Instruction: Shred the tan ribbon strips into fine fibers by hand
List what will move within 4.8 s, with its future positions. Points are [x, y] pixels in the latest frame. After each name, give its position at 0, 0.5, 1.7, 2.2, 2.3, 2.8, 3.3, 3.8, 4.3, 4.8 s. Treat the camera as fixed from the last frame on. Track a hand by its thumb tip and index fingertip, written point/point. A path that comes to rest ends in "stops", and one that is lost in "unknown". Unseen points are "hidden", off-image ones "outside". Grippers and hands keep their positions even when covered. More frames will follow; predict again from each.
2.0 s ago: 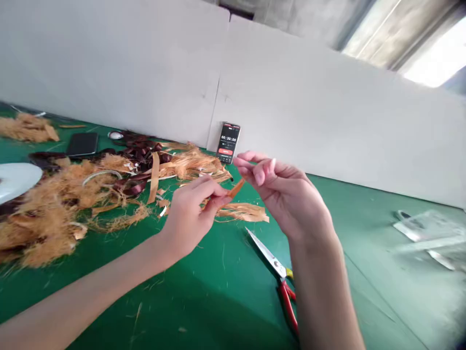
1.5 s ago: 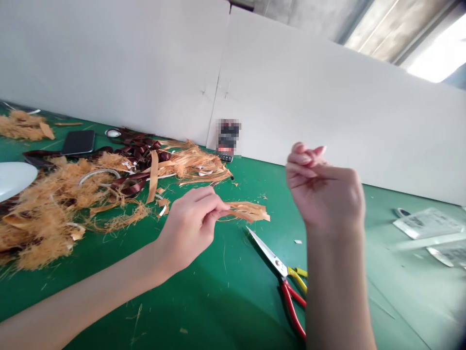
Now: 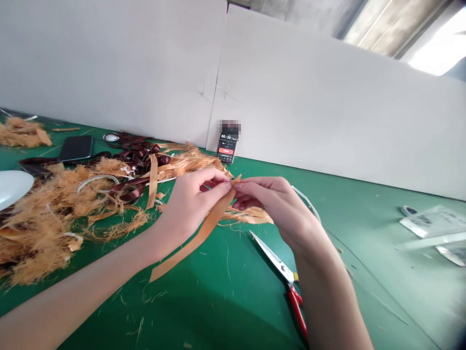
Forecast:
tan ribbon strip: [202, 234] [205, 237] [202, 236] [209, 239] [194, 232] [192, 241] [193, 247] [193, 245] [200, 248] hidden
left hand: [230, 183]/[235, 188] [227, 184]/[235, 187] [232, 177]/[229, 164] [239, 188]/[227, 162] [240, 192]/[228, 165] [237, 201]/[229, 174] [241, 209]/[234, 181] [240, 210]/[237, 185] [239, 214]/[239, 196] [225, 209]/[233, 214]
right hand: [236, 184]/[227, 194] [233, 190]/[228, 206] [234, 177]/[232, 185] [236, 182]/[235, 189] [235, 186]/[236, 180] [253, 174]/[256, 165] [258, 181]/[266, 169] [243, 190]/[249, 177] [259, 174]/[275, 169] [249, 202]/[265, 194]

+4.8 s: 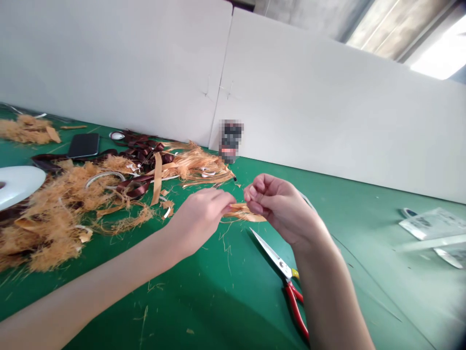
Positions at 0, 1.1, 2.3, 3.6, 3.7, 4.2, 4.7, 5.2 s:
tan ribbon strip: hidden [183, 282] [176, 271] [203, 239] [206, 234] [210, 216] [214, 220] [222, 227]
left hand: [228, 206]/[235, 211] [227, 225]/[232, 234] [219, 215]/[225, 215] [242, 197]/[240, 199] [247, 194]/[244, 193] [243, 188]/[239, 188] [242, 187]/[242, 187] [240, 179]/[239, 179]
right hand: [250, 199]/[266, 192] [241, 239]/[241, 254] [245, 247]/[247, 239] [246, 196]/[243, 199] [247, 190]/[244, 197] [243, 184]/[239, 192] [232, 196]/[239, 180] [237, 183]/[240, 177]

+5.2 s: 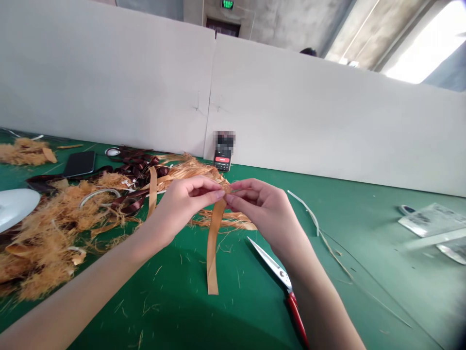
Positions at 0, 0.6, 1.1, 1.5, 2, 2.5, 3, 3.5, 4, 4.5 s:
tan ribbon strip: [212, 241] [202, 240] [209, 241] [221, 240] [197, 241] [196, 242] [201, 242] [182, 250] [198, 267] [185, 250]
left hand: [227, 192]/[227, 192] [226, 190]/[226, 190] [227, 189]/[226, 191] [227, 196]/[225, 189] [226, 202]/[224, 191] [227, 204]/[227, 191] [230, 208]/[227, 198] [227, 208]/[227, 201] [234, 224]/[237, 216] [232, 214]/[231, 201]
right hand: [225, 196]/[228, 190] [225, 192]/[229, 186] [227, 193]/[231, 185] [226, 193]/[231, 183] [231, 194]/[237, 179] [228, 203]/[232, 182] [252, 180]/[268, 171] [249, 181]/[260, 180] [228, 227]/[228, 238] [254, 201]/[255, 214]

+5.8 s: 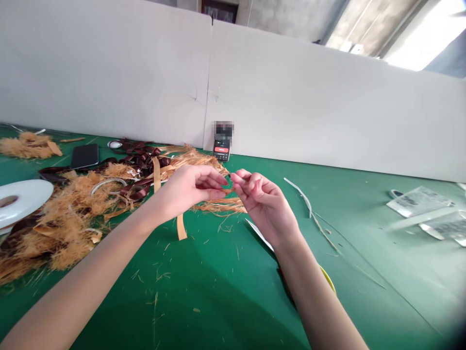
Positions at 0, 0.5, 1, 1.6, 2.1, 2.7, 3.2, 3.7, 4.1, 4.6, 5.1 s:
tan ribbon strip: [180, 220] [173, 227] [162, 238] [196, 224] [204, 226] [189, 237] [204, 220] [204, 222] [215, 226] [191, 230] [200, 240]
left hand: [228, 195]/[230, 184] [228, 201]/[225, 195] [223, 207]/[222, 204] [223, 191]/[227, 185] [225, 191]/[225, 185] [230, 189]/[236, 189] [225, 186]/[226, 189] [227, 182]/[227, 188] [229, 178]/[229, 181] [226, 181]/[226, 181] [227, 185]/[223, 188]
right hand: [248, 183]/[256, 193] [255, 180]/[266, 186] [274, 183]/[287, 181] [222, 192]/[221, 193] [231, 194]/[222, 196] [232, 196]/[224, 198] [230, 192]/[224, 193] [232, 185]/[227, 185] [235, 180]/[230, 184] [230, 191]/[240, 188] [226, 200]/[237, 208]

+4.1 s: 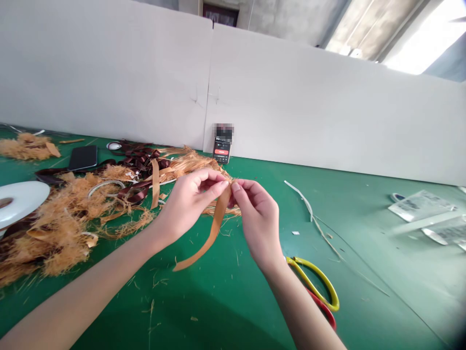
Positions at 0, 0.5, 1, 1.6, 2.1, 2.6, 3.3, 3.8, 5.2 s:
tan ribbon strip: [214, 232] [188, 237] [199, 248] [191, 235] [202, 192] [206, 212] [211, 217] [208, 219] [203, 234]
left hand: [228, 182]/[229, 185] [226, 185]/[226, 185] [227, 190]/[222, 193] [222, 175]/[222, 172] [184, 164]/[182, 147] [223, 205]/[224, 193] [228, 184]/[225, 188] [227, 180]/[222, 187] [233, 197]/[223, 183]
right hand: [235, 184]/[229, 188] [230, 196]/[240, 193] [226, 205]/[237, 214] [215, 220]/[222, 202] [219, 218]/[214, 222] [217, 211]/[217, 204] [227, 188]/[225, 202] [229, 191]/[225, 209] [228, 189]/[227, 196]

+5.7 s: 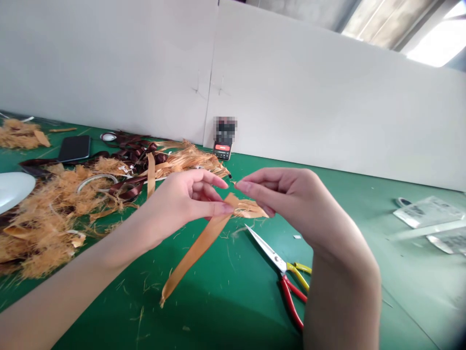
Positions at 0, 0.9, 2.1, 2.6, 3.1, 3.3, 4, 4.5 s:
tan ribbon strip: [195, 251] [187, 255] [223, 242] [215, 237] [231, 250] [231, 250] [211, 234] [209, 248]
left hand: [237, 208]/[227, 189] [237, 211]/[226, 194] [234, 209]/[227, 199] [235, 197]/[229, 203] [229, 193]/[219, 213] [234, 202]/[224, 211] [235, 202]/[232, 200] [242, 214]/[234, 213]
right hand: [238, 188]/[235, 197] [246, 193]/[239, 197] [228, 213]/[232, 225] [228, 209]/[234, 228] [235, 222]/[260, 243] [235, 222]/[257, 242] [234, 201]/[229, 208] [236, 191]/[240, 202]

